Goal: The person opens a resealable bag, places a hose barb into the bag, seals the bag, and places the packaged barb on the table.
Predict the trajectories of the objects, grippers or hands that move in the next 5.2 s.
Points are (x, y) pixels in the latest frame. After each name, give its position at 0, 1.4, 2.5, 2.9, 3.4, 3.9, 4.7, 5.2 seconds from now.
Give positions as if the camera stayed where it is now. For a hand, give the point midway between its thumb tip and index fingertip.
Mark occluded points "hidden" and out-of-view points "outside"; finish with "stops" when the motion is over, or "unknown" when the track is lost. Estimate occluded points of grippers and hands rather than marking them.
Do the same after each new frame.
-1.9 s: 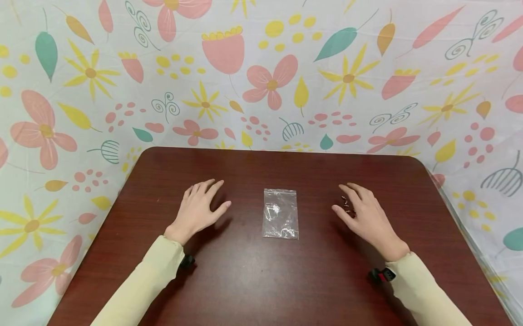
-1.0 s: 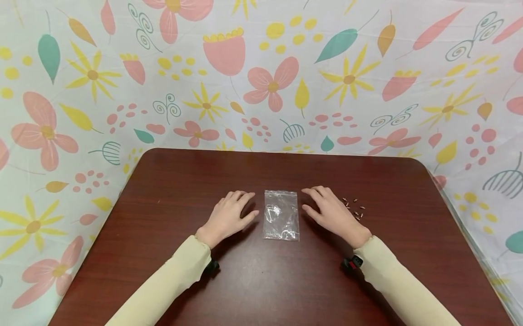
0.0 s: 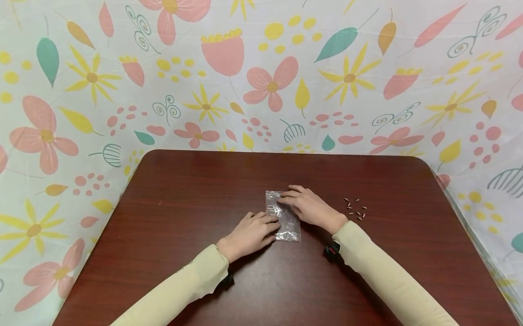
left hand: (287, 231) (279, 223) (276, 218) (276, 216) (282, 216) (295, 215) (299, 214) (300, 213)
right hand: (293, 203) (304, 212) (303, 217) (304, 222) (312, 215) stops

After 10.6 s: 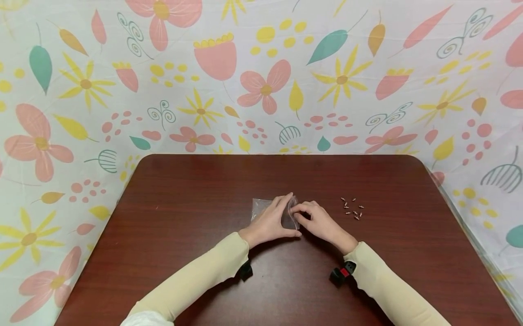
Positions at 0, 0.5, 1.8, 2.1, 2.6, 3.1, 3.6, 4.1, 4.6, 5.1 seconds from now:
right hand: (300, 214) (306, 210) (319, 209) (331, 209) (351, 208) (367, 208) (375, 208) (372, 207) stops

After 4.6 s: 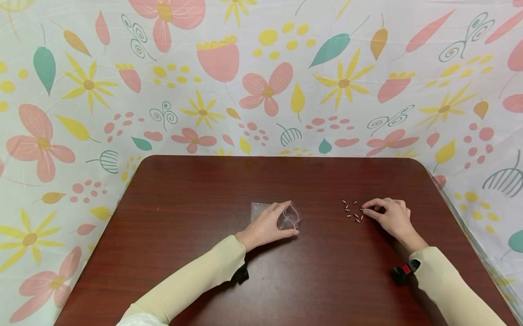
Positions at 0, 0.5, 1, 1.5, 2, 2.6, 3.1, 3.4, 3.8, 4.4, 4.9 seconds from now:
small metal hose barb: (362, 209) (361, 209) (362, 211) (359, 211) (347, 214) (328, 217) (314, 215) (307, 216) (299, 217) hidden hidden
right hand: (371, 209) (372, 209) (374, 210) (371, 212) (358, 215) (338, 217) (324, 217) (317, 216) (311, 216) (309, 217) (317, 217)

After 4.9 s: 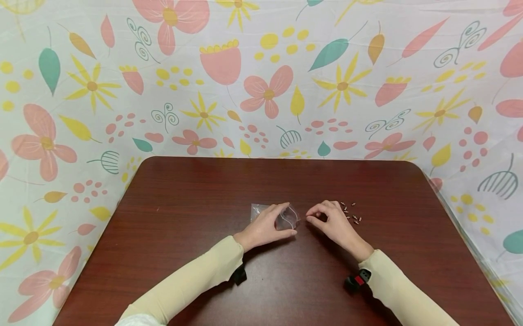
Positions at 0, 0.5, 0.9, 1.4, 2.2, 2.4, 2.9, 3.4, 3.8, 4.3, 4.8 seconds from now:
small metal hose barb: (360, 219) (360, 219) (360, 219) (360, 219) (360, 219) (360, 219) (359, 219) (359, 219) (359, 219) (356, 218) (344, 216)
right hand: (316, 218) (333, 218) (346, 218) (358, 220) (368, 219) (368, 219) (369, 220) (370, 220) (370, 221) (367, 220) (356, 219)

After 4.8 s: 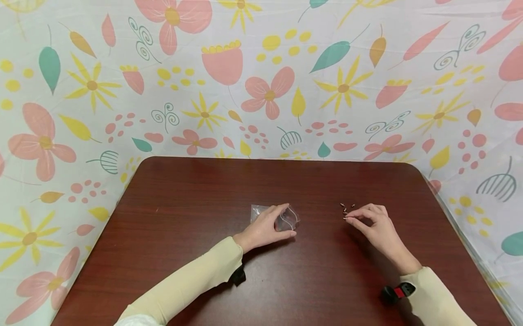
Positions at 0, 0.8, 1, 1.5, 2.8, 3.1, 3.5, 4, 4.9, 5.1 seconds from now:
small metal hose barb: (344, 217) (319, 217) (315, 218) (303, 217) hidden hidden hidden hidden hidden hidden
right hand: (355, 220) (330, 218) (326, 218) (314, 218) (313, 218) (323, 219) (342, 222) (360, 226) (366, 227) (365, 226)

